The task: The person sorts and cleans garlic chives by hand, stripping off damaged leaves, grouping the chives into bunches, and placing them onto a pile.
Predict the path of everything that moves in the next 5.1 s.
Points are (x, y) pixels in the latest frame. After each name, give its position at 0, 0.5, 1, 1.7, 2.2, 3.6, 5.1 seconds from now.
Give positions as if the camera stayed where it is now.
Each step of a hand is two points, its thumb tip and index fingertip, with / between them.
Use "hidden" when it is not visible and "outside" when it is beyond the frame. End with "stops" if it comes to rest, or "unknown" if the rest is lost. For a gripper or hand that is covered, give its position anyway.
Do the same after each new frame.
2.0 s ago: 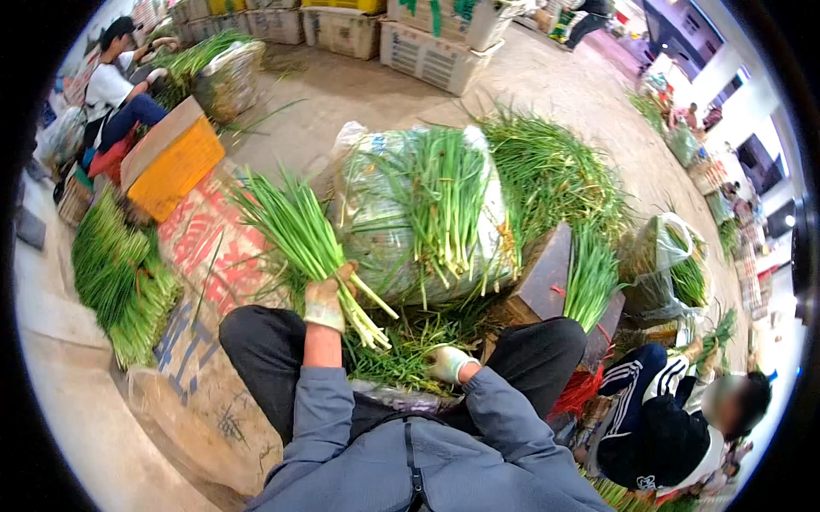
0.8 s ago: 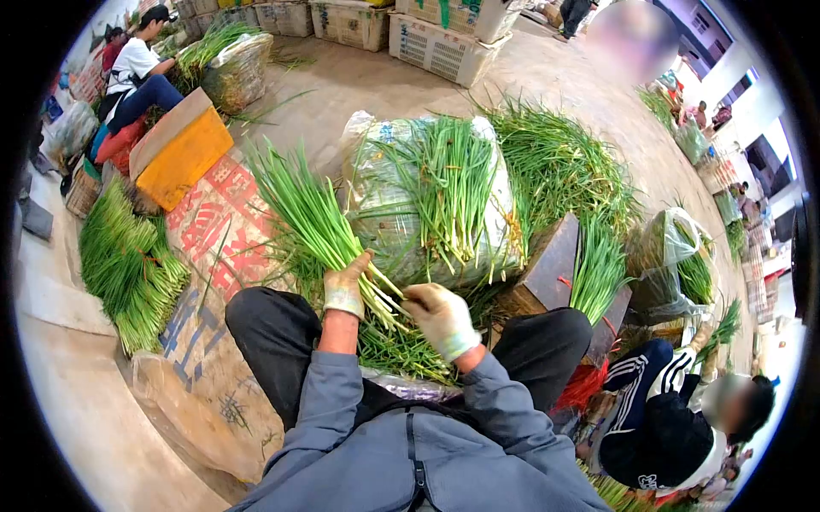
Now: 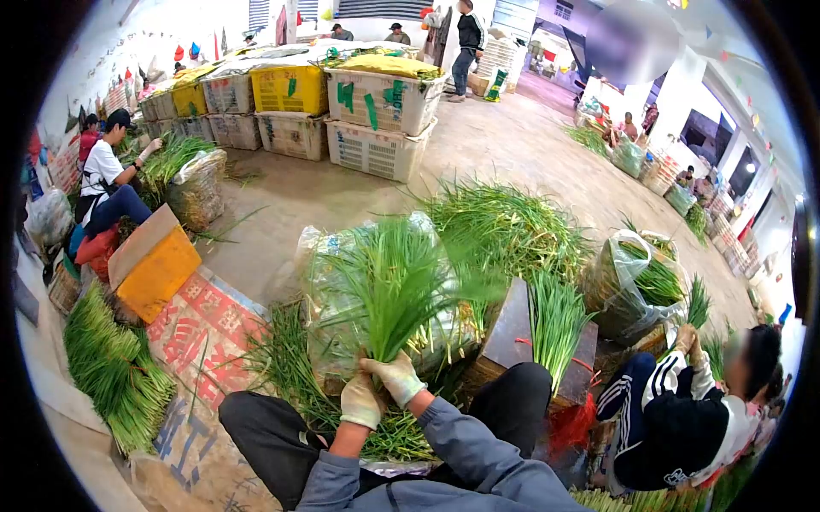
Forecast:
large bunch of garlic chives: (388, 314) (487, 279) (456, 294) (452, 314) (473, 321) (505, 329) (536, 313)
left hand: (382, 392)/(364, 364) (357, 385)/(353, 374) (409, 355)/(397, 337) (415, 365)/(411, 362) (394, 395)/(392, 395) (417, 408)/(412, 403) (414, 406)/(413, 394)
right hand: (364, 361)/(368, 352) (459, 296)/(453, 283) (436, 324)/(433, 294) (438, 340)/(430, 322) (458, 333)/(455, 312) (492, 325)/(493, 312) (515, 324)/(516, 310)

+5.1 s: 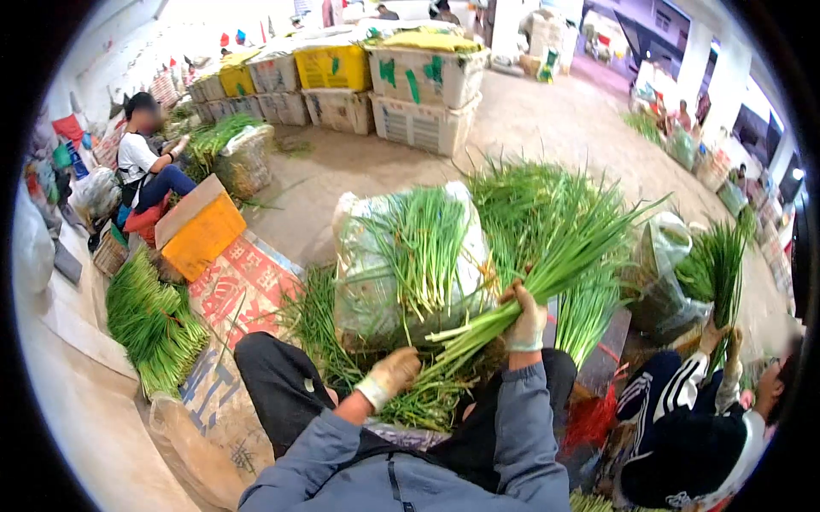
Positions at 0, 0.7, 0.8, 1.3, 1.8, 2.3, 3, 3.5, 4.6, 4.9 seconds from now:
large bunch of garlic chives: (545, 279) (546, 299) (556, 291) (634, 228) (565, 228) (489, 244) (478, 244) (408, 280) stops
left hand: (411, 363)/(415, 353) (436, 354)/(435, 345) (432, 334)/(438, 327) (579, 305)/(582, 249) (548, 266)/(561, 260) (512, 272)/(513, 249) (465, 282)/(497, 280) (394, 323)/(429, 319) (391, 325)/(428, 325) (399, 326)/(429, 326)
right hand: (520, 288)/(524, 274) (523, 302)/(534, 281) (536, 291)/(546, 273) (586, 260)/(591, 251) (547, 279)/(560, 265) (558, 303)/(560, 292) (552, 229)/(562, 214) (555, 224)/(556, 221) (445, 267)/(443, 266) (445, 274)/(442, 277)

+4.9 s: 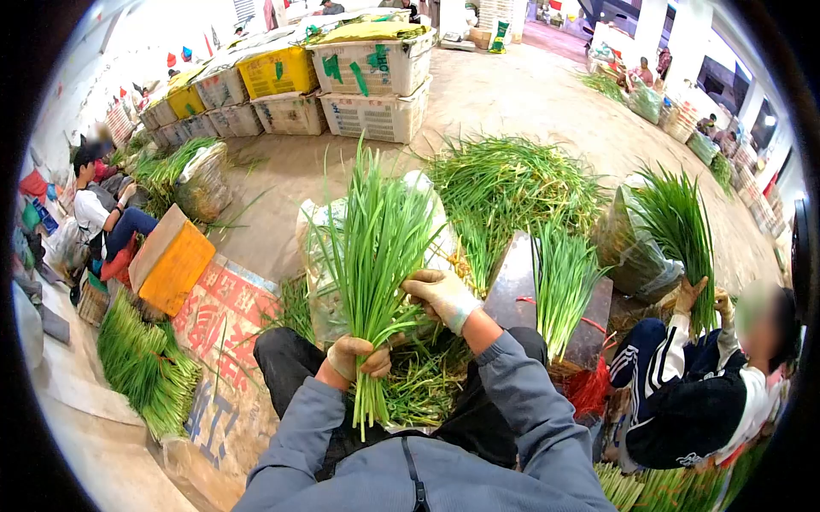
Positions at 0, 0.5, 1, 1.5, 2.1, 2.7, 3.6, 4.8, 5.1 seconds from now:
large bunch of garlic chives: (369, 297) (384, 299) (338, 303) (310, 294) (305, 294) (304, 290) (311, 278) (259, 309) (238, 309)
single garlic chive stalk: hidden hidden hidden hidden hidden hidden hidden (441, 293) (532, 262)
yellowed chive leaf: hidden (433, 283) (483, 278) (439, 342) hidden hidden hidden hidden hidden
left hand: (366, 346)/(397, 341) (394, 335)/(402, 321) (341, 299)/(349, 294) (310, 293)/(315, 283) (321, 293)/(324, 287) (325, 295)/(326, 289) (334, 295)/(338, 269) (252, 300)/(251, 288) (241, 302)/(239, 292)
right hand: (405, 285)/(404, 287) (438, 278)/(435, 277) (518, 263)/(515, 262) (448, 349)/(444, 330) (408, 330)/(414, 306) (410, 373)/(412, 367) (417, 357)/(417, 345) (526, 296)/(518, 291) (583, 263)/(579, 258)

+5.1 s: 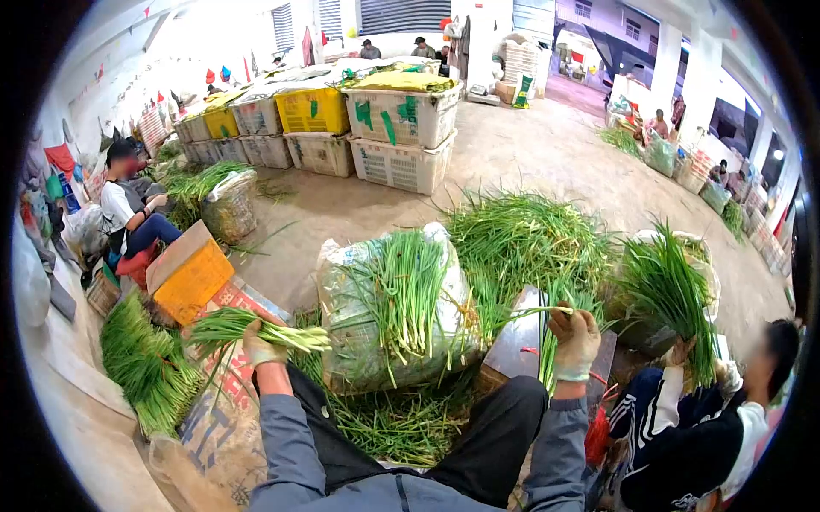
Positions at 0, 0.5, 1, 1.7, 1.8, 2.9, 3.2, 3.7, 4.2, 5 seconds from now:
large bunch of garlic chives: (254, 329) (385, 347) (369, 335) (310, 306) (324, 304) (578, 340) stops
single garlic chive stalk: (532, 311) (345, 389) (407, 383) hidden hidden hidden hidden hidden hidden hidden
left hand: (260, 322)/(259, 313) (383, 364)/(400, 359) (379, 342)/(385, 331) (349, 317)/(346, 309) (370, 324)/(363, 312) (377, 330)/(368, 326) (393, 332)/(383, 330) (394, 320)/(382, 313) (387, 336)/(381, 326) (357, 362)/(351, 356)
right hand: (579, 313)/(576, 309) (401, 407)/(400, 401) (437, 400)/(435, 397) (440, 420)/(449, 388) (434, 403)/(452, 361) (520, 339)/(523, 339) (423, 338)/(438, 334) (425, 334)/(429, 329) (420, 336)/(426, 327) (364, 413)/(368, 408)

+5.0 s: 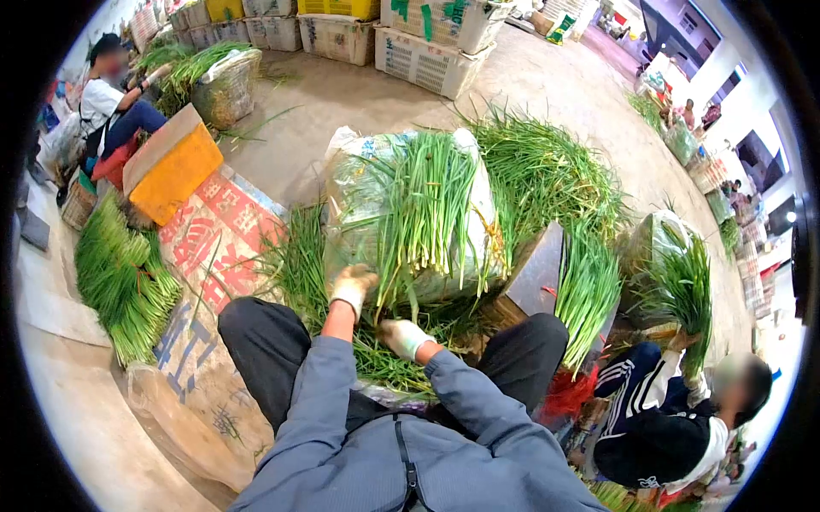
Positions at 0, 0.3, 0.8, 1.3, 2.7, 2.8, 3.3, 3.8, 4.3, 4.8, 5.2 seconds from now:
small bunch of garlic chives: hidden hidden (306, 269) (268, 284) (359, 250) (334, 273) (340, 229) (320, 237) (300, 209) (312, 222) (318, 207)
left hand: (375, 277)/(366, 267) (350, 281)/(332, 273) (318, 290)/(309, 292) (262, 268)/(260, 266) (339, 330)/(319, 293) (272, 323)/(250, 285) (236, 276)/(234, 274) (273, 287)/(275, 291) (298, 307)/(295, 301) (224, 272)/(214, 267) (226, 295)/(222, 297)
right hand: (379, 339)/(383, 333) (396, 322)/(403, 320) (380, 356)/(385, 343) (365, 342)/(369, 330) (452, 304)/(437, 271) (402, 330)/(395, 314) (365, 284)/(376, 295) (321, 285)/(329, 301) (308, 233)/(307, 235) (323, 245)/(330, 261) (328, 241)/(336, 263)

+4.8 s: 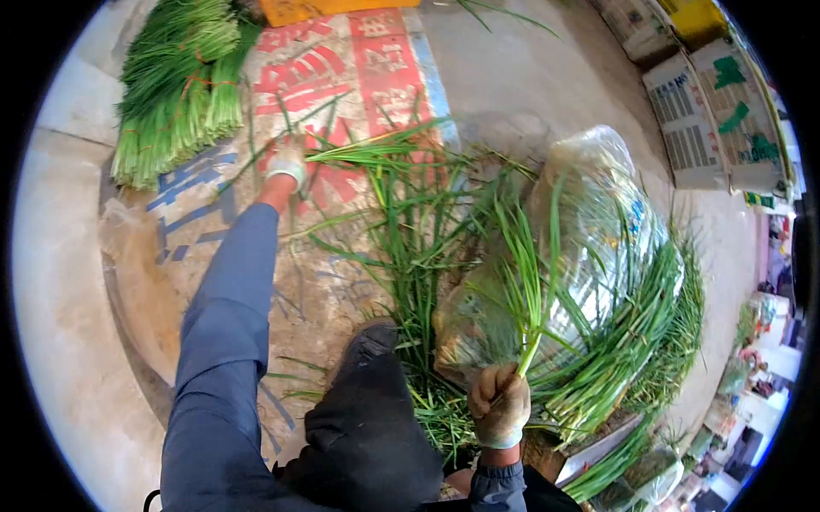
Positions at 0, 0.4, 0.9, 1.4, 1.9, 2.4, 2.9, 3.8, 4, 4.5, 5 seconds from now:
small bunch of garlic chives: (529, 294) (564, 294) (620, 450) (583, 464) (541, 464) (537, 478) (542, 484) (534, 480) (527, 456) (542, 470) (500, 427)
few garlic chive stalks: (359, 151) (320, 165) (132, 459) (581, 492) hidden hidden hidden hidden hidden hidden hidden
left hand: (311, 157)/(302, 137) (291, 204)/(282, 198) (209, 385)/(237, 310) (506, 481)/(510, 469) (495, 492)/(502, 485) (483, 508)/(497, 488) (492, 502)/(509, 483) (503, 489)/(498, 485) (498, 484)/(497, 476) (498, 497)/(503, 484) (488, 456)/(490, 443)
right hand: (522, 379)/(503, 388) (538, 395)/(511, 408) (580, 500)/(566, 486) (530, 488)/(515, 485) outside/(478, 505) (565, 506)/(565, 499) outside/(531, 511) outside outside outside/(492, 496) (483, 505)/(501, 493)

